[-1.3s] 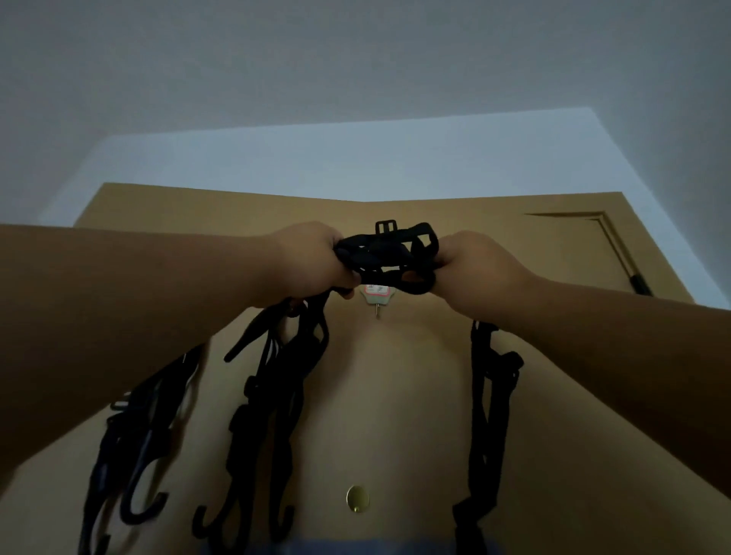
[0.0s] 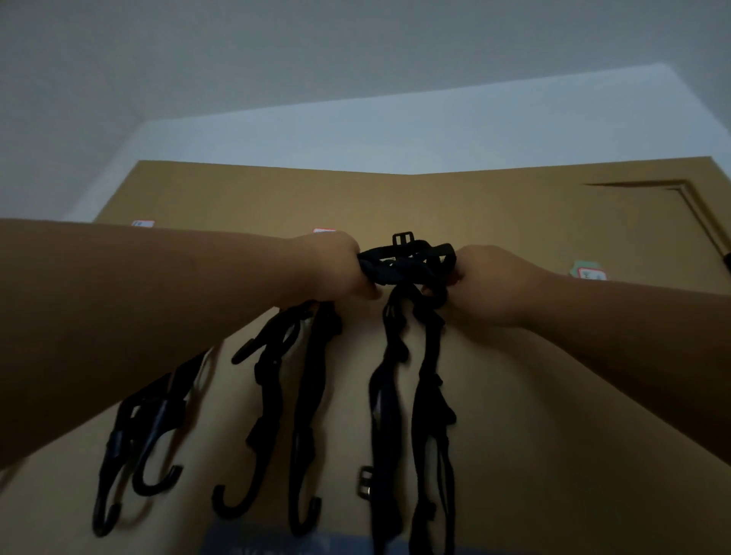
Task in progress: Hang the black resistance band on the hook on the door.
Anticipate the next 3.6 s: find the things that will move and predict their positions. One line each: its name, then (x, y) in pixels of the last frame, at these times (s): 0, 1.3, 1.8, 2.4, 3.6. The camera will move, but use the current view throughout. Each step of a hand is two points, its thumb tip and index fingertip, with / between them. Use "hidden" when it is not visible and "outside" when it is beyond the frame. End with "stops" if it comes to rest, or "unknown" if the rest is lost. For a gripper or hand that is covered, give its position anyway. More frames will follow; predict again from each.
black resistance band with hooks: (409, 300) outside outside outside hidden
black resistance band with hooks: (402, 261) outside hidden outside (598, 287)
left hand: (382, 288)/(357, 286) outside/(682, 389) unknown

